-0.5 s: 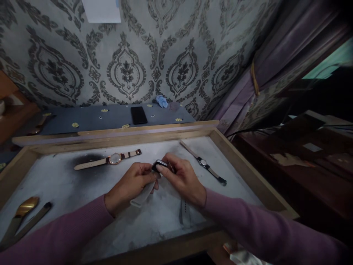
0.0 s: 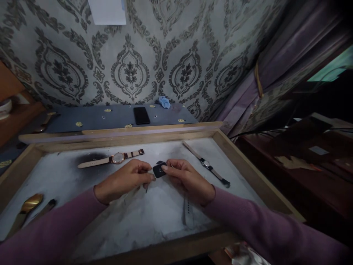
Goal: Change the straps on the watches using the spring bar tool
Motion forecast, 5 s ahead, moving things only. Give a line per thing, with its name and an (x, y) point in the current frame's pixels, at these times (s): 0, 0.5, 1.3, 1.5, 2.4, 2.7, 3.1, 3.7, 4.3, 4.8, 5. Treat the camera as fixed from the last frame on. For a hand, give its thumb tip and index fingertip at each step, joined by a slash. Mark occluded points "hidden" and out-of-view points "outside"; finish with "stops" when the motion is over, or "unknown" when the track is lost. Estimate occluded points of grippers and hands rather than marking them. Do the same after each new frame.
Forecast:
black smartwatch case: (159, 170) (161, 166) (155, 183) stops
grey strap with buckle: (131, 193) (164, 159) (150, 167) (150, 169) (153, 172) (153, 172) (152, 168) stops
left hand: (156, 177)/(152, 183) (154, 163)/(152, 166) (153, 173)/(148, 183) stops
right hand: (160, 166)/(170, 173) (163, 161)/(170, 171) (163, 171)/(159, 164) (161, 171)/(160, 162) (158, 183)/(162, 188) (162, 177)/(163, 183) (160, 175)/(161, 181) (159, 175)/(161, 181) (157, 178)/(160, 183) (156, 180)/(157, 182) (154, 178)/(154, 181)

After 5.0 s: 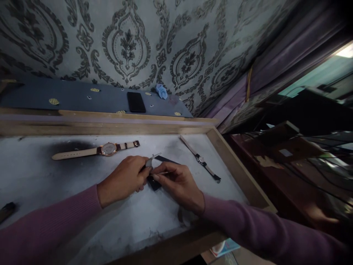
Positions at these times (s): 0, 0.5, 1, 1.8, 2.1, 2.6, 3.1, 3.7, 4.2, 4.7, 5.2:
thin metal spring bar tool: (163, 174) (171, 167) (164, 168) (164, 170) (165, 168) (163, 168) (162, 168) (161, 168) (162, 169) stops
right hand: (153, 175)/(153, 177) (162, 165)/(167, 170) (161, 170)/(165, 166) (162, 166)/(162, 174) (160, 166)/(161, 175) (159, 166)/(161, 176) (157, 167)/(159, 176) (159, 165)/(160, 174) (156, 168)/(159, 175) (157, 168)/(159, 177) (157, 170)/(159, 179)

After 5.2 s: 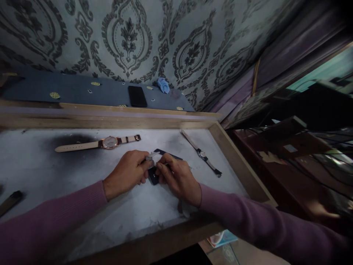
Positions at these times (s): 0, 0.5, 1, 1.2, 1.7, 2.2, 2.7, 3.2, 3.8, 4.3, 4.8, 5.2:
grey strap with buckle: (150, 158) (151, 156) (152, 157) (152, 156) (152, 157) (152, 156) (160, 148) (180, 165) (171, 168) (172, 168) (172, 169) (171, 172)
thin metal spring bar tool: (165, 164) (165, 164) (164, 164) (164, 164) (163, 165) (162, 167) (196, 153) (188, 159) (182, 164) stops
left hand: (151, 163)/(149, 174) (152, 164)/(149, 174) (154, 163)/(150, 172) (154, 163)/(150, 173) (154, 164)/(149, 174) (154, 159)/(152, 170) (160, 158)/(150, 168) (174, 168)/(167, 170) (156, 185)/(152, 179) (147, 178)/(145, 176) (161, 186)/(157, 178) (159, 182)/(159, 177)
right hand: (158, 163)/(160, 172) (160, 162)/(161, 171) (158, 163)/(159, 171) (158, 162)/(160, 170) (156, 164)/(159, 172) (157, 167)/(160, 175) (205, 140)/(195, 155) (194, 151)/(193, 159) (183, 169)/(179, 162) stops

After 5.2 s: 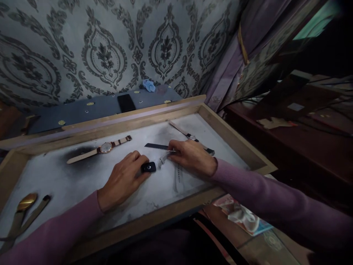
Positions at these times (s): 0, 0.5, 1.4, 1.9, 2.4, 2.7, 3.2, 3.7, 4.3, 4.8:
black smartwatch case: (148, 168) (148, 168) (148, 168) (148, 168) (148, 168) (148, 168) (148, 169) (149, 168) (149, 165) (143, 153)
grey strap with buckle: (163, 160) (160, 158) (148, 151) (149, 152) (150, 151) (141, 154) (133, 153) (125, 151) (124, 163) (121, 166)
thin metal spring bar tool: (172, 151) (167, 152) hidden hidden hidden hidden hidden (157, 164) (151, 165) hidden
left hand: (148, 170)/(149, 167) (154, 171)/(150, 165) (139, 153)/(135, 163) (140, 157)/(138, 162) (142, 158)/(145, 156) (140, 161)/(139, 167) (136, 156)/(131, 161) (136, 159)/(133, 155) (131, 160)/(130, 163) (129, 154)/(133, 159)
right hand: (171, 156)/(170, 152) (167, 155)/(167, 154) (157, 143)/(162, 153) (157, 148)/(164, 153) (154, 148)/(161, 151) (143, 147)/(149, 150) (150, 174)/(150, 161) (151, 172)/(152, 165) (149, 171)/(152, 165) (138, 159)/(140, 158)

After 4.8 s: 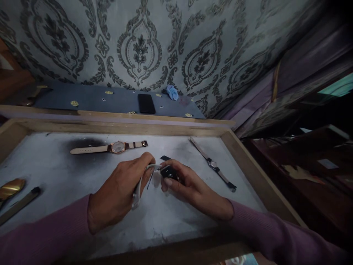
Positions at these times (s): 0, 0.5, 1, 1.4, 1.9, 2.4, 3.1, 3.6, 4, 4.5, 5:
black smartwatch case: (168, 173) (167, 176) (167, 174) (167, 174) (166, 174) (167, 177) (168, 176) (171, 187) (161, 181) (159, 186) (156, 183)
grey strap with buckle: (141, 182) (142, 199) (144, 203) (143, 206) (145, 207) (147, 211) (147, 194) (169, 174) (153, 161) (147, 166) (138, 174)
grey strap with holes: (221, 202) (221, 202) (221, 202) (221, 202) (221, 202) (221, 202) hidden hidden hidden hidden (198, 197)
thin metal spring bar tool: hidden hidden hidden hidden hidden hidden hidden hidden (175, 167) (173, 181) (159, 200)
left hand: (154, 170)/(155, 176) (156, 175)/(155, 177) (153, 177)/(154, 183) (154, 176)/(160, 175) (155, 179)/(157, 185) (159, 183)/(159, 193) (159, 183)/(161, 192) (168, 192)/(170, 184) (160, 187)/(158, 179) (161, 181)/(161, 175) (162, 186)/(159, 177)
right hand: (164, 180)/(162, 177) (170, 171)/(154, 180) (171, 171)/(161, 177) (169, 170)/(164, 184) (167, 169)/(165, 184) (169, 172)/(170, 189) (170, 169)/(171, 188) (168, 167)/(161, 184) (175, 168)/(168, 164) (179, 179)/(165, 167) (204, 202)/(204, 200)

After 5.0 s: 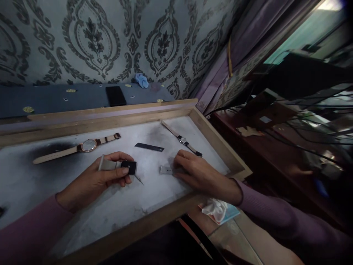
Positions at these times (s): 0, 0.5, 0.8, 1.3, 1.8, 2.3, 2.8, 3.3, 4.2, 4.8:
black smartwatch case: (129, 168) (128, 166) (126, 163) (124, 159) (123, 158) (124, 161) (126, 162) (130, 166) (127, 164) (126, 162)
grey strap with buckle: (109, 164) (106, 163) (105, 161) (105, 154) (104, 159) (95, 156) (98, 158) (115, 167) (126, 165) (110, 157)
grey strap with holes: (168, 170) (174, 184) (156, 150) (151, 133) (155, 144) (155, 140) (151, 144) (149, 155) (144, 150) (161, 149)
left hand: (132, 168)/(133, 162) (132, 166)/(130, 161) (130, 162)/(128, 160) (128, 158)/(129, 158) (127, 157)/(129, 156) (125, 157)/(131, 158) (127, 157)/(132, 160) (132, 163)/(133, 167) (131, 167)/(130, 172) (128, 156)/(130, 162)
right hand: (176, 173)/(176, 171) (160, 176)/(155, 165) (155, 159)/(148, 149) (141, 140)/(145, 144) (134, 157)/(136, 152) (138, 155)/(139, 154) (135, 160)/(138, 159) (136, 169)/(141, 166) (135, 166)/(139, 166) (135, 163)/(139, 157)

